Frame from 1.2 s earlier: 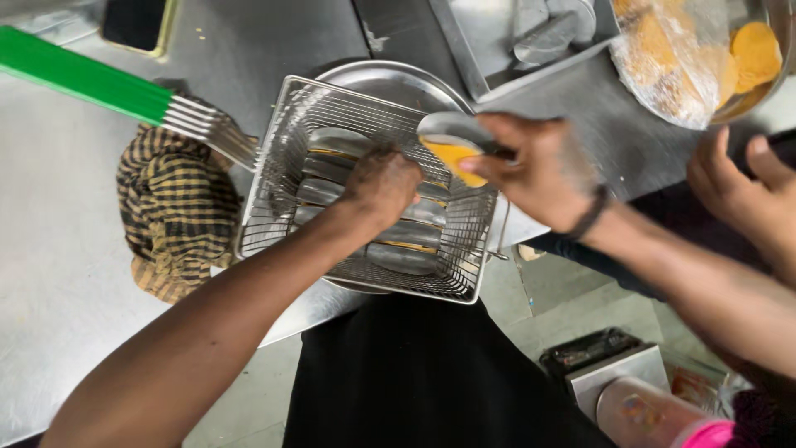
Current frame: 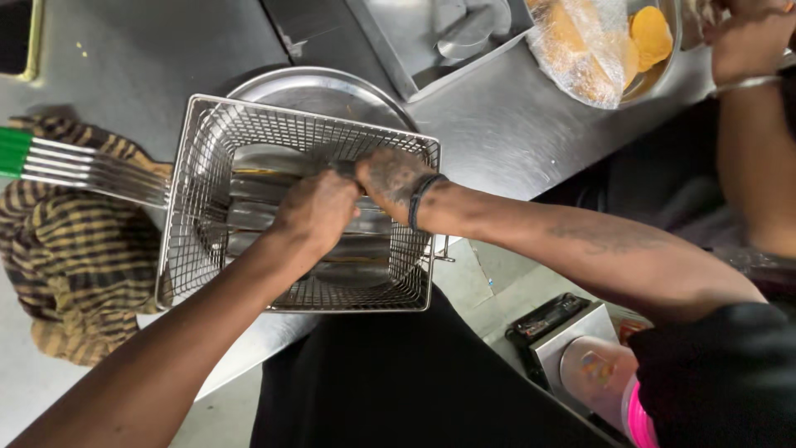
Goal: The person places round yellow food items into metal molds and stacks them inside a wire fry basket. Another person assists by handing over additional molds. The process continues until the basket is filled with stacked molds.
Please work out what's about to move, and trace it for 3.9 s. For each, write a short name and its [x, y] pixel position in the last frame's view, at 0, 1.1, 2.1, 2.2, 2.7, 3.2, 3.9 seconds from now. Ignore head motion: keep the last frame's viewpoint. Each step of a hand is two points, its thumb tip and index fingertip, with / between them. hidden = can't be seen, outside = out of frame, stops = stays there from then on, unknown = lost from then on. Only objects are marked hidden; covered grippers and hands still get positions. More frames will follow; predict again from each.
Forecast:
wire fry basket with green handle: [305, 209] [305, 209] [332, 213] [329, 212] [351, 206] [353, 206] [382, 175]
metal mold with yellow tortilla: [352, 173] [359, 179] [375, 179] [374, 178] [386, 171] [385, 169] [405, 130]
left hand: [359, 209]/[344, 208] [350, 205]/[346, 202] [396, 217]/[379, 156] [397, 215]/[378, 157] [400, 216]/[382, 163] [394, 218]/[378, 158] [109, 380]/[108, 363]
right hand: [378, 180]/[375, 181] [388, 184]/[373, 162] [441, 190]/[458, 136] [439, 187]/[459, 134] [448, 183]/[469, 125] [442, 181]/[464, 122] [549, 235]/[603, 218]

